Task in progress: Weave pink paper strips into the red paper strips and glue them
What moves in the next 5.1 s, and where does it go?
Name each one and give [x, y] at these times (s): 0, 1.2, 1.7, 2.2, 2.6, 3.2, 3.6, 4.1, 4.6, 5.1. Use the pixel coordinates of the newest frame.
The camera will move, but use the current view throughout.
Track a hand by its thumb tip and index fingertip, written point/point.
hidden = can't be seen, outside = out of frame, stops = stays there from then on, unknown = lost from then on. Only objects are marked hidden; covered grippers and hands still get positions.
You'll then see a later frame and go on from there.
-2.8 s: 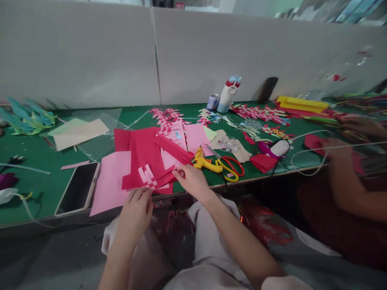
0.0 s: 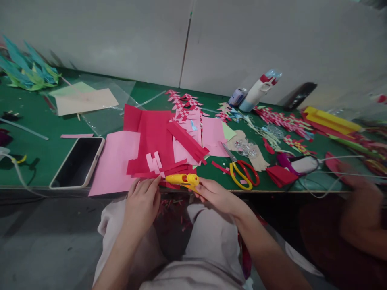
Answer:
yellow hot glue gun: [184, 180] [185, 183] [192, 179] [205, 185] [205, 186] [204, 186] [208, 183] [225, 166] [225, 162] [216, 167]
left hand: [157, 189]/[162, 177] [157, 189]/[162, 177] [158, 190]/[162, 177] [158, 193]/[164, 180] [160, 191]/[165, 179] [161, 190]/[165, 179] [161, 191]/[165, 178] [161, 190]/[165, 177] [170, 194]/[172, 180] [172, 195]/[170, 179]
right hand: [194, 184]/[194, 193] [194, 186]/[199, 197] [201, 185]/[201, 194] [217, 190]/[219, 200] [216, 191]/[219, 201] [215, 191]/[219, 201] [220, 189]/[221, 198] [233, 176]/[227, 182] [232, 173]/[223, 170] [222, 177]/[214, 169]

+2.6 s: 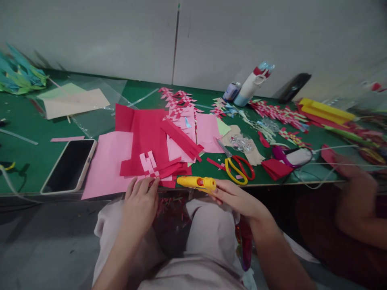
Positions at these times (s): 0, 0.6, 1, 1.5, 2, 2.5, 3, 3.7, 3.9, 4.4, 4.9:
yellow hot glue gun: [198, 184] [197, 184] [202, 181] [218, 163] [218, 159] [209, 164] [208, 167] [206, 168] [205, 169] [203, 169] [199, 170]
left hand: [154, 191]/[160, 178] [156, 190]/[159, 178] [156, 190]/[159, 177] [155, 190]/[159, 176] [165, 193]/[166, 179] [167, 194]/[165, 178] [169, 193]/[162, 176] [170, 201]/[166, 179] [170, 192]/[163, 175] [173, 199]/[166, 176] [173, 204]/[172, 181]
right hand: [209, 188]/[213, 198] [208, 188]/[213, 197] [213, 186]/[215, 195] [225, 172]/[221, 179] [224, 169]/[216, 167] [215, 174]/[208, 166] [215, 176]/[208, 168] [213, 178]/[207, 170] [213, 178]/[206, 170] [211, 179]/[205, 170] [208, 179]/[202, 171]

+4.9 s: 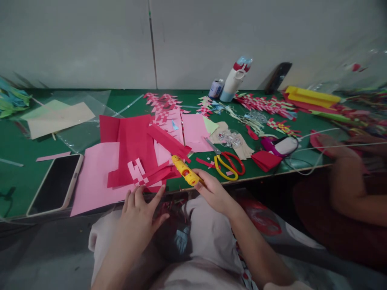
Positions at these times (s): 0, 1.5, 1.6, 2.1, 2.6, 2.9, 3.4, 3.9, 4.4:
yellow hot glue gun: [186, 172] [185, 173] [185, 173] [171, 162] [170, 157] [177, 152] [175, 151] stops
left hand: [164, 209]/[161, 186] [158, 212]/[155, 197] [156, 204]/[149, 190] [156, 193]/[148, 179] [154, 186]/[153, 181] [153, 182]/[153, 183] [154, 186]/[154, 185] [159, 210]/[163, 208] [168, 232]/[171, 237]
right hand: [194, 180]/[189, 172] [193, 183]/[189, 174] [193, 183]/[188, 174] [178, 174]/[171, 168] [172, 168]/[168, 163] [177, 165]/[173, 160] [175, 161]/[172, 160] stops

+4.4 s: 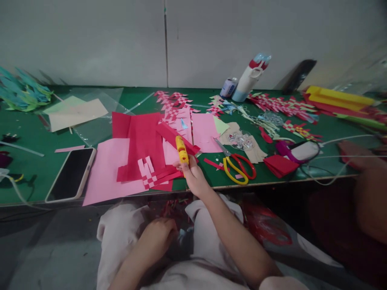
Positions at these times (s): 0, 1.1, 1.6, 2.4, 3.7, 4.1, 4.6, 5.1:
yellow hot glue gun: [182, 151] [192, 149] [187, 151] [183, 151] [173, 176] stops
woven red and pink paper strips: [151, 176] [151, 171] [151, 170] [150, 170] [147, 170] stops
left hand: [172, 231]/[175, 235] [154, 189]/[156, 181] [150, 188]/[156, 179] [155, 189]/[159, 178] [149, 186]/[150, 173] stops
right hand: [183, 161]/[179, 161] [192, 161]/[182, 157] [188, 161]/[183, 160] [184, 162]/[179, 156] [178, 178]/[179, 190] [178, 178]/[181, 190] [179, 178]/[182, 191] [178, 178]/[177, 189]

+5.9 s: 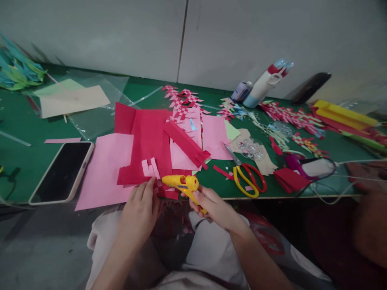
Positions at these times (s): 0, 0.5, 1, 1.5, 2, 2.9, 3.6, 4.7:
yellow hot glue gun: [183, 184] [207, 167] [207, 164] [206, 161] [207, 161] [209, 164] [219, 165] [219, 165]
woven red and pink paper strips: [155, 179] [155, 178] [155, 176] [156, 176] [156, 175] [155, 178] [156, 178] [168, 160]
left hand: [155, 193]/[157, 178] [153, 197]/[159, 179] [158, 196]/[162, 178] [157, 197]/[161, 180] [155, 196]/[160, 179] [156, 189]/[142, 179] [156, 186]/[147, 174] [155, 159]/[146, 151]
right hand: [193, 189]/[189, 200] [214, 175]/[201, 178] [215, 172]/[201, 175] [212, 169]/[200, 175] [212, 171]/[214, 163] [212, 173]/[220, 163] [165, 178]/[166, 174] [170, 166]/[169, 168]

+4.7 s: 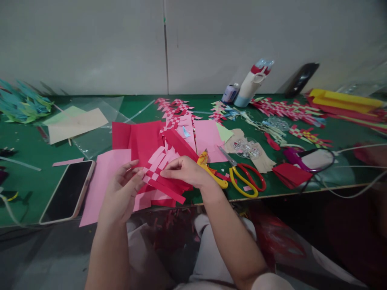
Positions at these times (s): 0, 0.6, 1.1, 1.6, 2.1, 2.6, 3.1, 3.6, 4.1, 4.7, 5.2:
woven red and pink paper strips: [158, 170] [159, 166] [157, 163] [159, 166] [157, 162] [156, 165] [152, 172] [154, 173] [151, 175] [149, 176] [150, 182]
left hand: [145, 171]/[139, 164] [156, 188]/[153, 193] [148, 187]/[149, 189] [166, 188]/[161, 191] [158, 200]/[158, 200] [174, 245]/[175, 240] [149, 176]/[149, 174] [151, 177]/[150, 178] [146, 173]/[143, 170] [141, 174]/[139, 171] [145, 178]/[143, 175]
right hand: [160, 176]/[161, 177] [161, 170]/[162, 173] [160, 167]/[161, 170] [158, 168]/[160, 172] [159, 166]/[160, 171] [158, 168]/[160, 172] [154, 176]/[159, 181] [155, 176]/[159, 181] [157, 196]/[166, 199] [176, 205]/[176, 213] [160, 193]/[162, 198]

